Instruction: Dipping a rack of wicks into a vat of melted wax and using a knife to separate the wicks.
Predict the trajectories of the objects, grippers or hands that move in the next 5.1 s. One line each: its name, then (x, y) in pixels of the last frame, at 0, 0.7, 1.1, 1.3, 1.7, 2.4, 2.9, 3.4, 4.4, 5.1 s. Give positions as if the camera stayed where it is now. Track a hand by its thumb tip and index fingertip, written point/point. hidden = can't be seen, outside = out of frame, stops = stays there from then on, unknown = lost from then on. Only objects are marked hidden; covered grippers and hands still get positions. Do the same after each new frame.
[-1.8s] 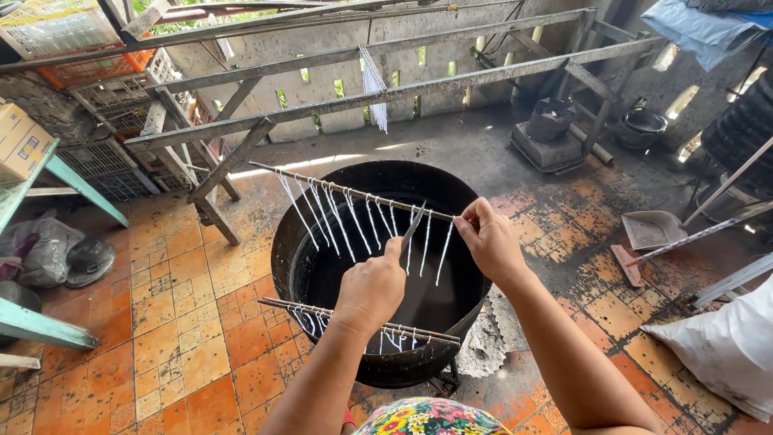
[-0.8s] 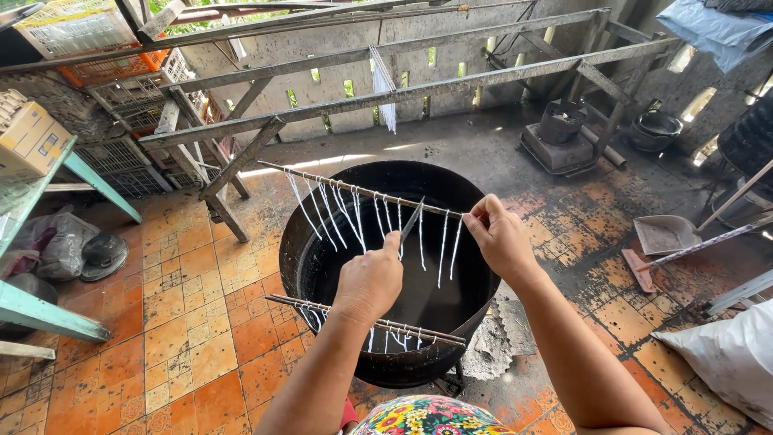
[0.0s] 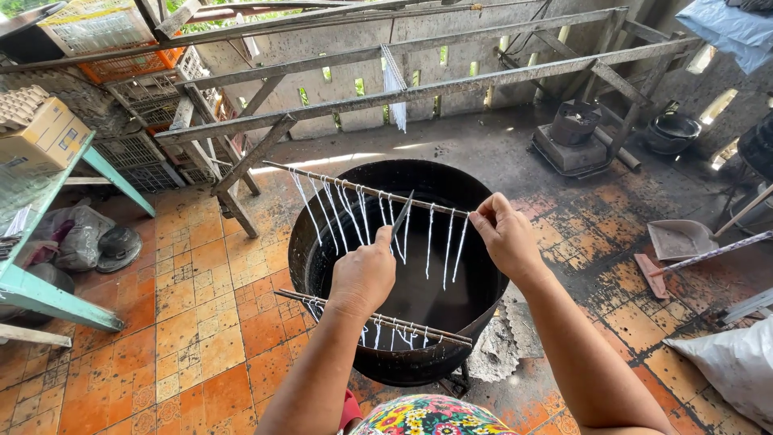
wooden stick with hanging white wicks: (371, 191) (372, 194) (376, 185) (374, 170) (378, 172) (373, 198) (376, 196) (378, 195) (382, 189) (398, 160)
knife with dark handle: (397, 224) (382, 223) (394, 241) (401, 263) (383, 278) (399, 226) (388, 222) (371, 213) (360, 218) (384, 268)
left hand: (383, 257)/(385, 231) (371, 249)/(372, 229) (377, 273)/(382, 254) (385, 286)/(390, 274) (369, 298)/(373, 291) (383, 258)/(386, 238) (373, 253)/(374, 232) (360, 244)/(359, 226) (350, 250)/(351, 234) (369, 284)/(373, 282)
right hand: (474, 215)/(480, 218) (476, 214)/(480, 218) (486, 209)/(489, 214) (494, 199)/(497, 204) (497, 200)/(502, 208) (481, 220)/(484, 224) (485, 217)/(489, 221) (489, 216)/(492, 221) (496, 213)/(498, 219) (523, 196)/(526, 201)

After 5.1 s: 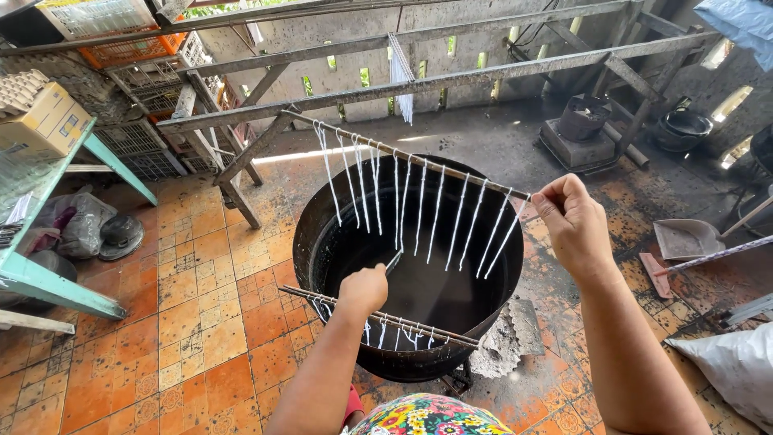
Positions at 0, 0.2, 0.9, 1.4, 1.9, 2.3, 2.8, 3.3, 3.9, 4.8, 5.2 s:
wooden stick with hanging white wicks: (408, 156) (416, 155) (411, 194) (413, 201) (413, 204) (415, 204) (412, 208) (412, 207) (414, 206) (417, 193) (426, 171)
knife with dark handle: (390, 265) (378, 272) (365, 202) (304, 206) (314, 211) (305, 208) (340, 215) (344, 215) (342, 209) (362, 225) (377, 253)
left hand: (375, 280)/(378, 279) (367, 294)/(370, 287) (350, 244)/(356, 207) (295, 239)/(293, 205) (304, 240)/(306, 206) (296, 238)/(297, 205) (325, 250)/(328, 214) (333, 250)/(333, 216) (329, 245)/(331, 210) (343, 256)/(350, 233) (355, 278)/(365, 262)
right hand: (538, 196)/(541, 202) (545, 195)/(546, 201) (531, 224)/(535, 231) (533, 229)/(536, 241) (532, 232)/(535, 243) (533, 232)/(537, 241) (532, 235)/(534, 245) (532, 236)/(534, 245) (535, 234)/(538, 244) (546, 227)/(549, 234) (566, 214)/(571, 220)

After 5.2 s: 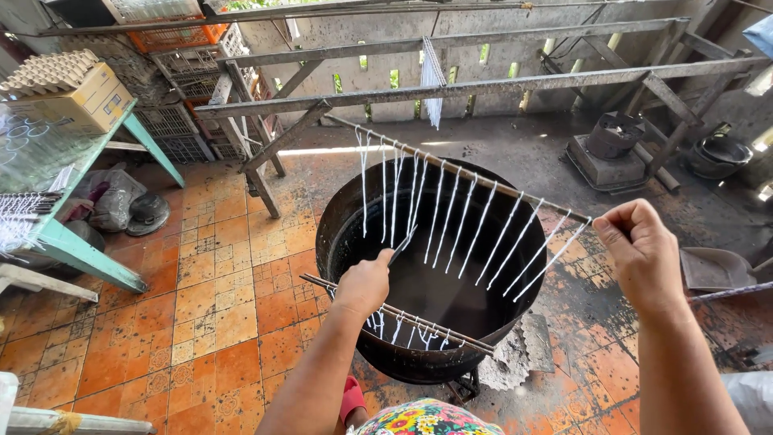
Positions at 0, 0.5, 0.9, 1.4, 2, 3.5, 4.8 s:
wooden stick with hanging white wicks: (459, 170) (476, 171) (473, 196) (489, 185) (501, 199) (491, 212) (481, 223)
knife with dark handle: (401, 248) (395, 246) (390, 214) (406, 256) (371, 222) (346, 163) (420, 186)
left hand: (378, 269)/(388, 255) (370, 276)/(381, 253) (370, 237)/(377, 207) (370, 277)/(393, 263) (349, 248)/(358, 222) (348, 193)/(346, 187) (406, 209)/(395, 205)
right hand: (598, 224)/(603, 231) (618, 223)/(623, 228) (609, 244)/(614, 251) (640, 242)/(646, 246) (644, 248)/(648, 253) (633, 248)/(636, 255) (617, 244)/(622, 248)

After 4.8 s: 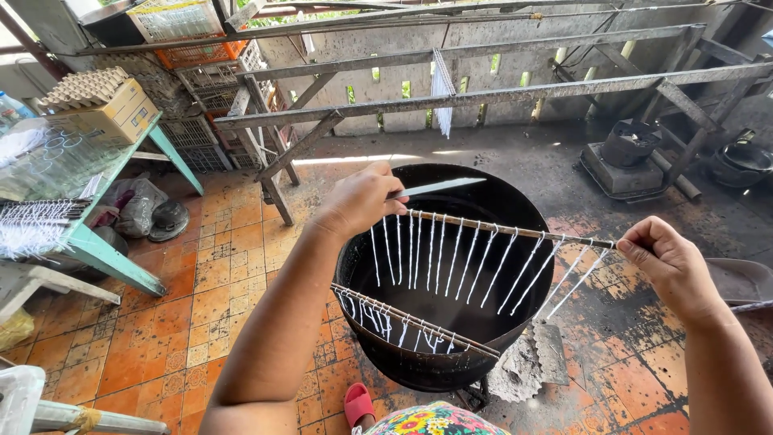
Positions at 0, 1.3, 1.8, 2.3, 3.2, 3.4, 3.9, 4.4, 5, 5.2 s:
wooden stick with hanging white wicks: (483, 225) (465, 222) (457, 215) (450, 213) (451, 209) (450, 207) (452, 202) (457, 203) stops
knife with dark handle: (423, 188) (461, 194) (513, 209) (513, 210) (475, 191) (474, 184) (462, 176) (442, 165) (427, 166) (434, 170)
left hand: (409, 210)/(399, 207) (444, 217)/(437, 209) (492, 221)/(478, 219) (494, 222)/(482, 221) (449, 207)/(443, 209) (452, 203)/(443, 204) (440, 195)/(431, 197) (425, 188)/(416, 191) (407, 184)/(397, 190) (414, 189)/(407, 192)
right hand: (622, 246)/(627, 251) (607, 242)/(614, 246) (597, 238)/(604, 247) (588, 237)/(596, 247) (589, 232)/(595, 240) (591, 230)/(599, 239) (593, 228)/(600, 235) (600, 228)/(606, 234) (607, 229)/(614, 233) (608, 227)/(616, 231)

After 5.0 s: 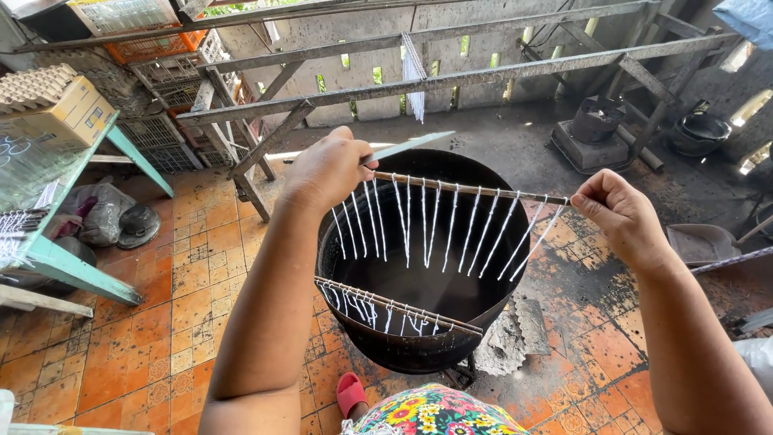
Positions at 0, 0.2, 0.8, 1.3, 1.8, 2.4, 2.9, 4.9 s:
wooden stick with hanging white wicks: (431, 184) (432, 182) (445, 170) (526, 173) (746, 320) outside outside (647, 71)
knife with dark handle: (396, 149) (404, 152) (334, 125) (472, 224) (635, 378) outside outside hidden
left hand: (377, 169)/(368, 175) (385, 173)/(378, 177) (340, 151)/(341, 151) (472, 253)/(487, 246) (635, 420)/(671, 413) outside outside unknown
right hand: (574, 200)/(581, 203) (575, 198)/(583, 202) (595, 197)/(602, 202) (715, 263)/(713, 270) outside outside outside (738, 55)/(734, 54)

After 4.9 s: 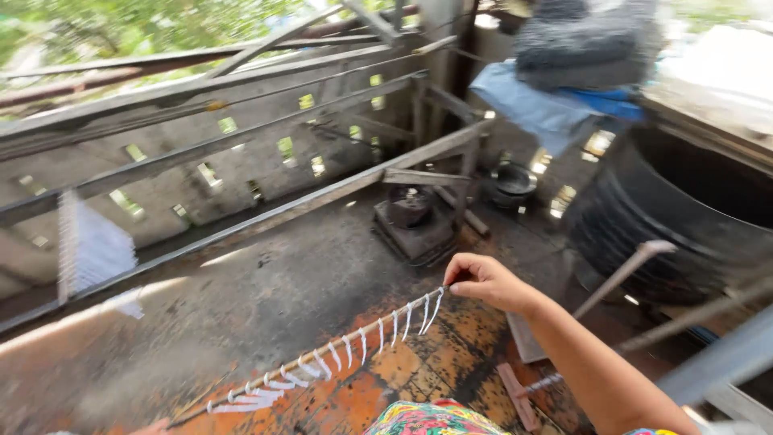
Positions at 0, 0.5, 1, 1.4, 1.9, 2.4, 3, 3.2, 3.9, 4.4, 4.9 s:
wooden stick with hanging white wicks: (320, 352) (224, 231) (147, 140) (151, 200) (121, 249) (105, 262) (95, 257) (82, 258) stops
knife with dark handle: hidden (6, 334) outside (28, 256) (70, 317) (69, 322) (55, 329) (45, 342) outside outside outside
right hand: (449, 286)/(445, 283) (321, 150)/(328, 137) (219, 73)/(219, 61) (193, 140)/(190, 126) (116, 181)/(108, 175) (90, 194)/(77, 186) (85, 198)/(68, 179) (78, 191)/(76, 167) (186, 204)/(171, 181) (121, 260)/(104, 254) outside

